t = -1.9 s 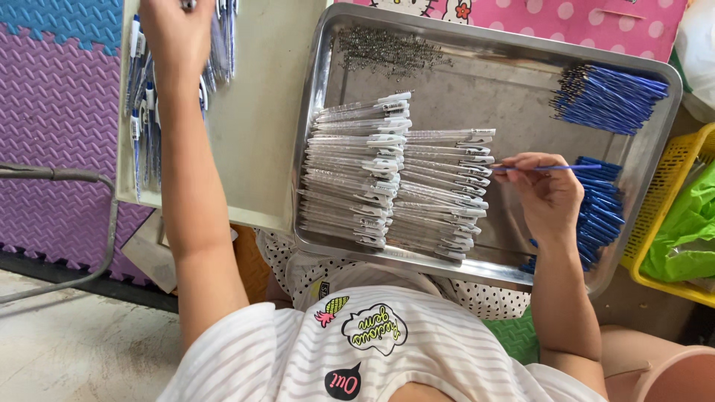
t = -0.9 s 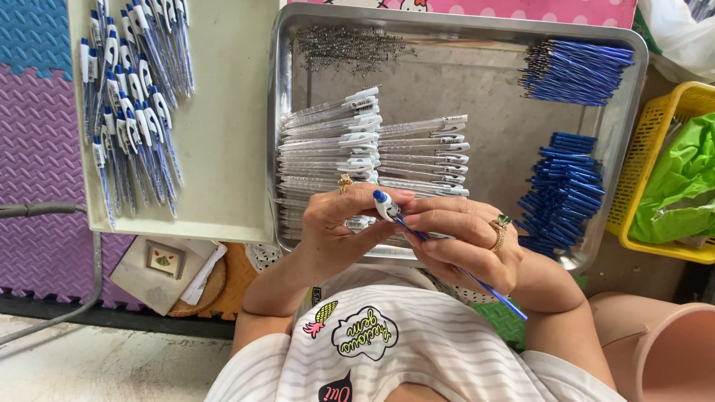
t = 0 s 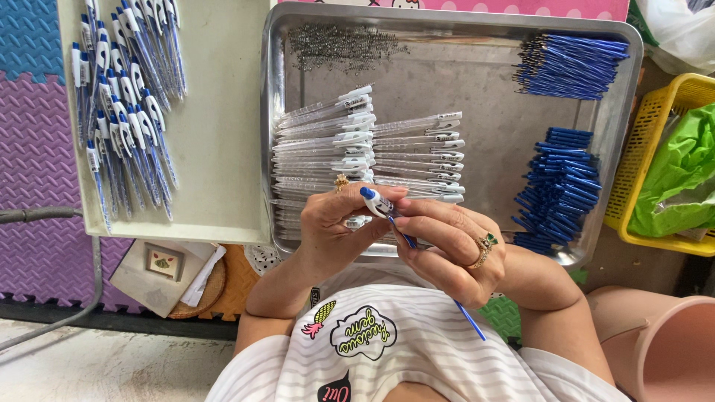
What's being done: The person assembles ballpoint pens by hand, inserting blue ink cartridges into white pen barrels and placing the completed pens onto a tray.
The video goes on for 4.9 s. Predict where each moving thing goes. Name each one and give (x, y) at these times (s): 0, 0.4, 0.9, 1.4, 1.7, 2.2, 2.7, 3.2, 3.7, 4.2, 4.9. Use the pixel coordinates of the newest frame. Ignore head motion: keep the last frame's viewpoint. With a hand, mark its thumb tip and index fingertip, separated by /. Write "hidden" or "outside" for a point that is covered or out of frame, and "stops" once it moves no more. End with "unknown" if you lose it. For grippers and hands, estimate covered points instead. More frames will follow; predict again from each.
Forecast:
thin blue ink refill: (449, 294) (447, 299) (424, 295) (481, 165) (476, 173) (489, 173) (599, 145) (683, 151) (623, 206) (517, 203) (605, 81)
clear pen barrel with white clip: (380, 207) (379, 208) (377, 197) (407, 227) (410, 232) (402, 229) (394, 241) (369, 233) (384, 232) (410, 239) (398, 232)
blue pen plunger: (368, 193) (364, 195) (363, 174) (425, 183) (426, 192) (429, 187) (512, 154) (595, 112) (585, 181) hidden hidden
blue ink cartridge: hidden hidden hidden hidden hidden hidden (444, 200) (417, 174) (426, 176) (451, 213) (574, 40)
left hand: (397, 223)/(395, 196) (396, 221)/(392, 196) (394, 211)/(386, 196) (413, 243)/(421, 216) (418, 249)/(425, 233) (409, 242)/(420, 229) (396, 255)/(416, 232) (373, 247)/(388, 224) (384, 247)/(398, 225) (404, 256)/(424, 236) (398, 248)/(416, 227)
right hand: (393, 229)/(407, 252) (392, 233)/(403, 253) (390, 221)/(391, 246) (459, 177)/(438, 155) (421, 180)/(426, 182) (431, 170)/(433, 172) (557, 123)/(548, 112) (617, 127)/(631, 111) (605, 188)/(595, 193) (469, 204)/(464, 195) (604, 53)/(607, 43)

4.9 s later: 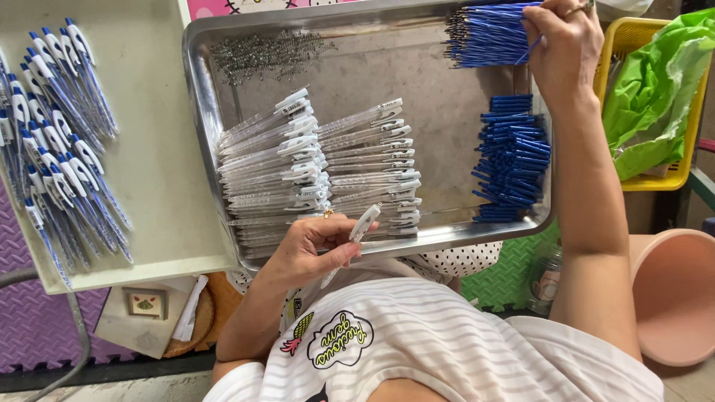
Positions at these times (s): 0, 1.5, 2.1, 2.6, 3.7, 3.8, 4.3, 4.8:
thin blue ink refill: (534, 45) (365, 61) (437, 148) (422, 149) (452, 110) (451, 114) (462, 150) (423, 248)
clear pen barrel with white clip: (356, 233) (330, 207) (362, 150) hidden hidden hidden hidden hidden
clear pen barrel with white clip: hidden hidden hidden hidden (89, 56) (93, 53) (179, 140) (324, 228)
blue pen plunger: hidden hidden hidden hidden hidden hidden (125, 83) (319, 189)
left hand: (359, 249)/(374, 225) (324, 224)/(335, 199) (160, 188)/(124, 149) (63, 179)/(50, 166) (97, 62)/(81, 53) (98, 64)/(83, 52) (195, 157)/(177, 116) (336, 254)/(327, 214)
right hand: (527, 18)/(528, 8) (336, 42)/(335, 37) (401, 150)/(401, 146) (396, 161)/(389, 152) (432, 124)/(435, 118) (431, 127)/(434, 121) (421, 166)/(436, 153) (363, 248)/(374, 244)

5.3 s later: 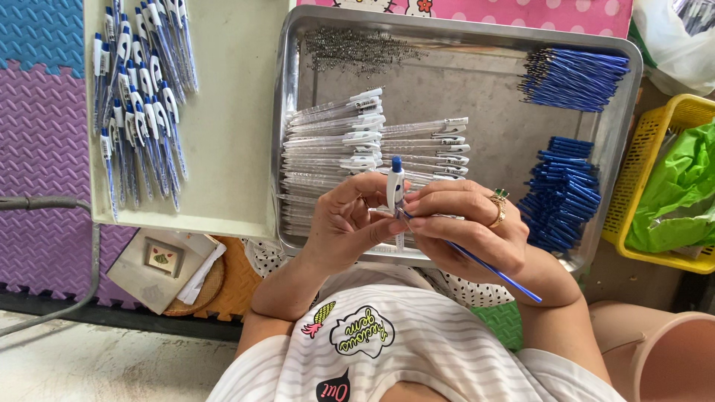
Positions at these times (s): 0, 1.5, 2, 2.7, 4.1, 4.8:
thin blue ink refill: (475, 259) (460, 295) (455, 293) (506, 206) (587, 197) (617, 224)
clear pen barrel with white clip: (395, 199) (385, 202) (382, 203) (390, 215) (389, 242) (393, 229)
blue pen plunger: (397, 164) (380, 185) (376, 186) (407, 186) (466, 175) (592, 181)
blue ink cartridge: hidden hidden hidden hidden (378, 258) (388, 240)
left hand: (402, 226)/(399, 185) (393, 222)/(386, 196) (390, 220)/(382, 195) (390, 240)/(386, 210) (386, 257)/(400, 229) (389, 244)/(400, 219)
right hand: (410, 218)/(410, 226) (400, 226)/(401, 232) (396, 228)/(398, 232) (451, 194)/(419, 174) (495, 175)/(492, 164) (607, 187)/(611, 184)

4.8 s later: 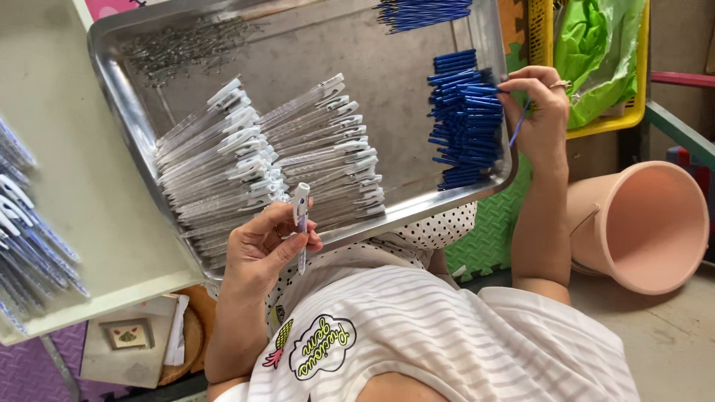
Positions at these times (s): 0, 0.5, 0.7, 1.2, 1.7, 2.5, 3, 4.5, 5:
thin blue ink refill: (520, 123) (583, 107) (433, 199) (374, 155) (369, 147) (365, 158) (364, 156) outside outside
clear pen barrel with white clip: (302, 223) (320, 214) (335, 206) (255, 193) (237, 184) (223, 201) (174, 205) (150, 34) (154, 115)
blue ink cartridge: (302, 237) (318, 228) hidden hidden hidden (294, 174) (296, 164) outside outside
left hand: (305, 241)/(306, 210) (322, 236)/(324, 201) (330, 232)/(327, 195) (263, 194)/(260, 174) (230, 183)/(233, 165) (208, 210)/(222, 183) (124, 227)/(150, 179) (186, 39)/(177, 14) (137, 96)/(119, 95)
right hand: (498, 90)/(500, 86) (568, 81)/(527, 67) (375, 187)/(359, 153) (331, 159)/(323, 153) (338, 155)/(330, 150) (321, 163)/(317, 164) (322, 162)/(319, 164) outside outside

